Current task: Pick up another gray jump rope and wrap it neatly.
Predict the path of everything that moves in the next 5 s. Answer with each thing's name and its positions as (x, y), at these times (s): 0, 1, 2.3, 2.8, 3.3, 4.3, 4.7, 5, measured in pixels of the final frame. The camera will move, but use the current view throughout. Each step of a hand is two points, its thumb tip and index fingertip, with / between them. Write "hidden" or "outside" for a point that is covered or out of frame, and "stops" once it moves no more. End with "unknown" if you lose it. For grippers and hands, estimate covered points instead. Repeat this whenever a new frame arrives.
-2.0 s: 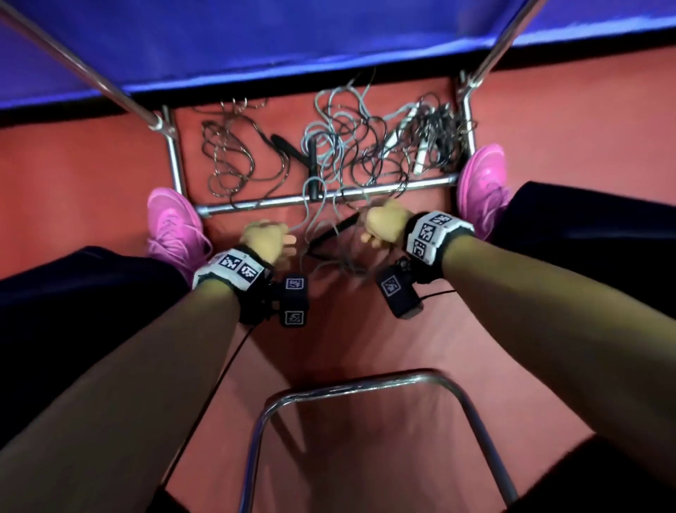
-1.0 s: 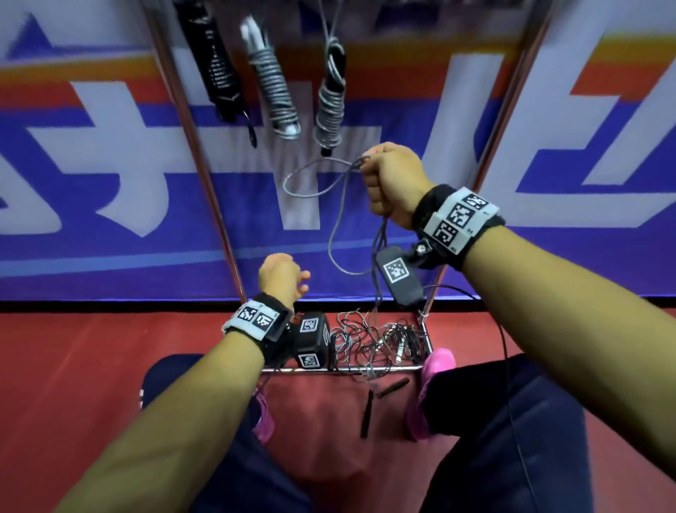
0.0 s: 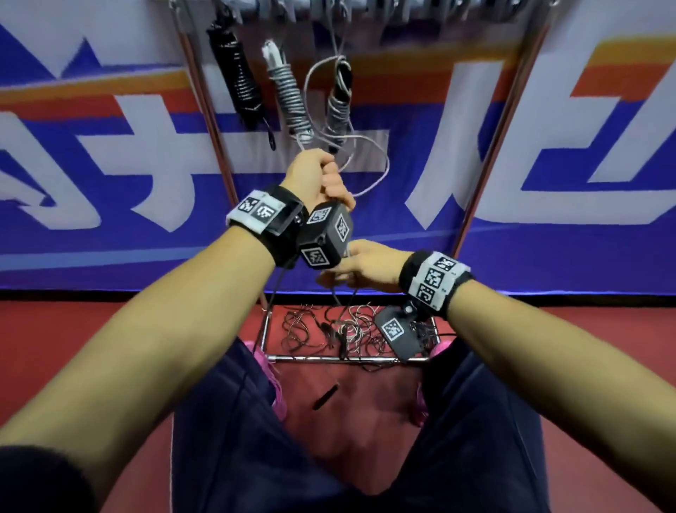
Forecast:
gray jump rope with black handles: (346, 185) (348, 204) (331, 186) (326, 199) (340, 176) (300, 155) (353, 174) (401, 215)
left hand: (333, 165)/(321, 172) (326, 121)/(327, 143) (300, 132)/(327, 156) unknown
right hand: (319, 260)/(329, 273) (330, 221)/(333, 246) (334, 208)/(321, 208) (321, 231)/(342, 213) (330, 160)/(339, 161) (363, 39)/(364, 70) (385, 144)/(394, 161) (422, 184)/(396, 177)

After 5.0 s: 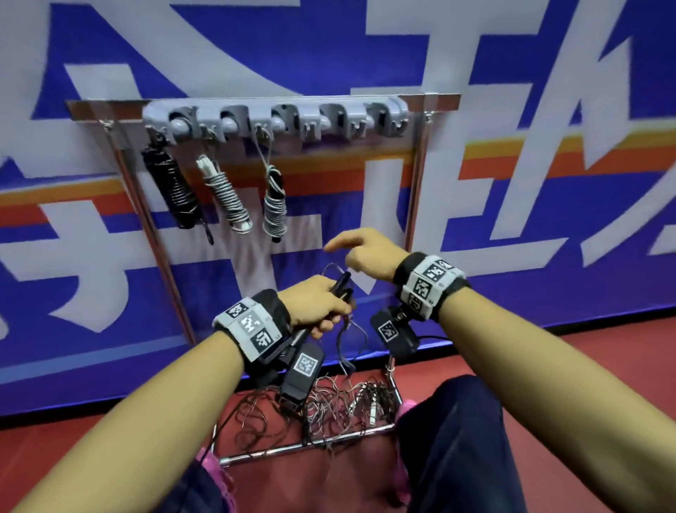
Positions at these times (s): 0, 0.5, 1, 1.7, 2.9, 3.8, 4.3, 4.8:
gray jump rope with black handles: (336, 296) (326, 344) (304, 370) (302, 370) (287, 343) (300, 350) (281, 349) (279, 352)
left hand: (347, 311)/(351, 311) (339, 360)/(331, 361) (311, 386)/(301, 392) (307, 381)/(300, 385) (295, 347)/(292, 359) (308, 360)/(307, 367) (288, 343)/(291, 358) (288, 343)/(290, 355)
right hand: (350, 267)/(327, 263) (326, 349)/(347, 345) (323, 348)/(321, 356) (319, 349)/(323, 363) (313, 399)/(319, 397) (317, 358)/(309, 356) (291, 367)/(294, 382) (291, 381)/(297, 393)

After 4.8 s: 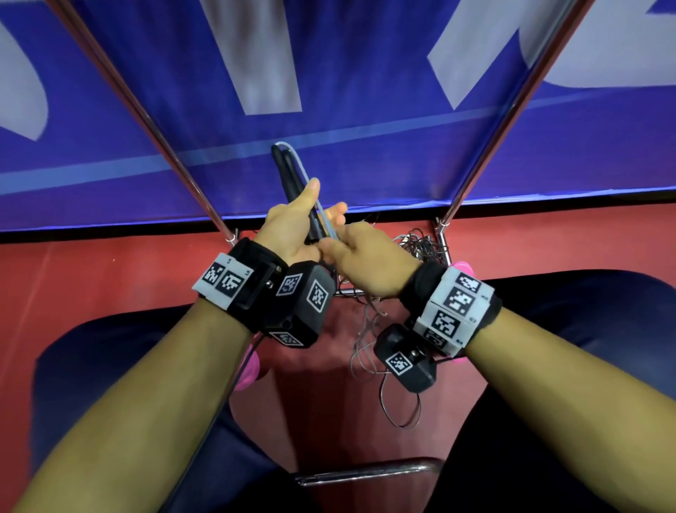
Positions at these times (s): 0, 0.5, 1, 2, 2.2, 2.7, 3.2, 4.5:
gray jump rope with black handles: (303, 196) (309, 200) (270, 184) (347, 205) (319, 185) (359, 231) (340, 265) (353, 213)
left hand: (319, 182)/(321, 202) (329, 195)/(328, 217) (290, 183)/(286, 201) (327, 185)/(334, 205) (295, 163)/(317, 205) (335, 215)/(325, 243) (332, 247)/(326, 257) (313, 209)/(324, 221)
right hand: (323, 244)/(332, 264) (322, 263)/(334, 275) (310, 271)/(339, 289) (350, 217)/(365, 224) (328, 232)/(351, 243) (337, 283)/(334, 278) (333, 277)/(339, 271) (327, 236)/(332, 264)

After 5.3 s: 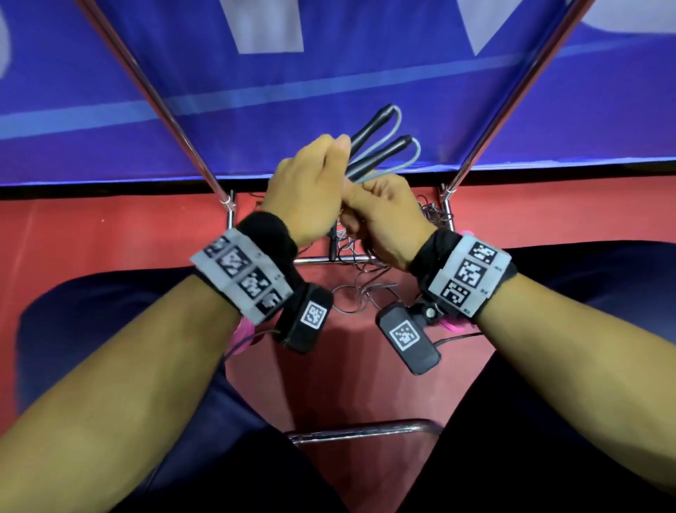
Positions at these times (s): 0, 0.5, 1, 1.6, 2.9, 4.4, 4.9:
gray jump rope with black handles: (370, 153) (354, 165) (341, 220) (378, 187) (363, 167) (367, 196) (351, 163)
left hand: (342, 142)/(333, 180) (324, 125)/(305, 180) (340, 172)/(320, 205) (386, 177)/(333, 213) (343, 130)/(312, 172) (360, 134)/(327, 199) (321, 135)/(320, 162)
right hand: (337, 184)/(345, 219) (336, 217)/(335, 226) (336, 223)/(337, 207) (369, 180)/(364, 175) (320, 199)/(334, 221) (350, 171)/(359, 187) (341, 185)/(339, 209)

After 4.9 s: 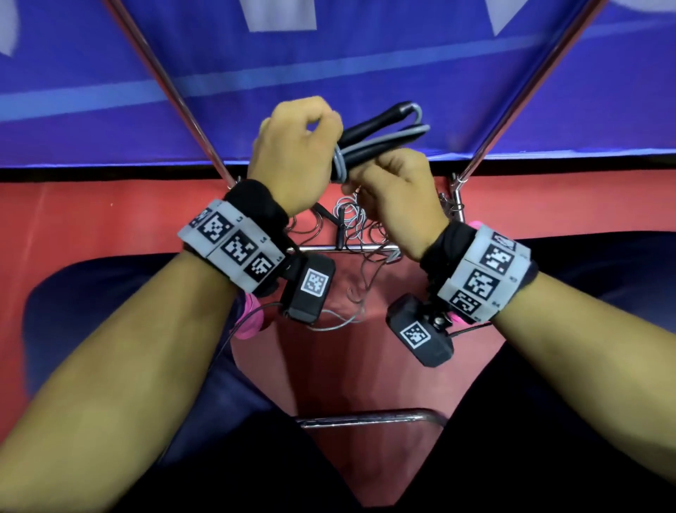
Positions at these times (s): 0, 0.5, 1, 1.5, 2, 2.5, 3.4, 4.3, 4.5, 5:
gray jump rope with black handles: (364, 145) (375, 155) (352, 147) (362, 142) (356, 129) (367, 144) (349, 161) (360, 161) (352, 150) (359, 145)
left hand: (334, 115)/(332, 144) (353, 121)/(336, 151) (335, 106)/(352, 130) (345, 108)/(346, 137) (307, 79)/(347, 104) (338, 93)/(350, 124) (348, 117)/(328, 139) (359, 112)/(330, 148) (347, 100)/(309, 146) (333, 89)/(327, 114)
right hand: (353, 168)/(350, 193) (341, 184)/(350, 205) (344, 168)/(350, 193) (344, 166)/(351, 194) (352, 147)/(354, 171) (336, 169)/(346, 201) (336, 192)/(354, 201) (362, 134)/(376, 148) (362, 164)/(369, 168) (337, 156)/(339, 186)

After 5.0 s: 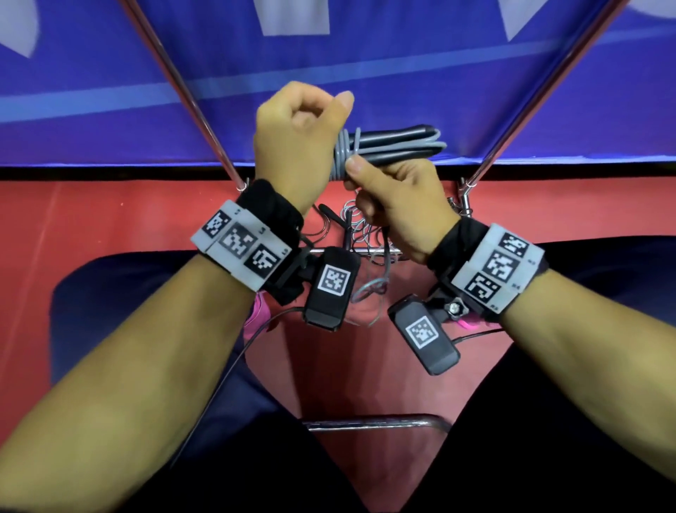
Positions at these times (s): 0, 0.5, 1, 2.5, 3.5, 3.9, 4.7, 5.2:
gray jump rope with black handles: (372, 149) (373, 146) (379, 153) (371, 194) (362, 165) (358, 158) (346, 177) (358, 227)
left hand: (348, 93)/(341, 118) (354, 92)/(346, 127) (375, 122)/(356, 137) (387, 164)/(362, 172) (372, 151)/(355, 146) (366, 144)/(355, 135) (368, 157)/(354, 157) (378, 230)/(361, 214)
right hand: (350, 159)/(351, 189) (345, 159)/(351, 179) (346, 166)/(359, 206) (370, 161)/(385, 166) (355, 173)/(353, 182) (359, 158)/(363, 209) (356, 196)/(364, 192) (374, 218)/(388, 204)

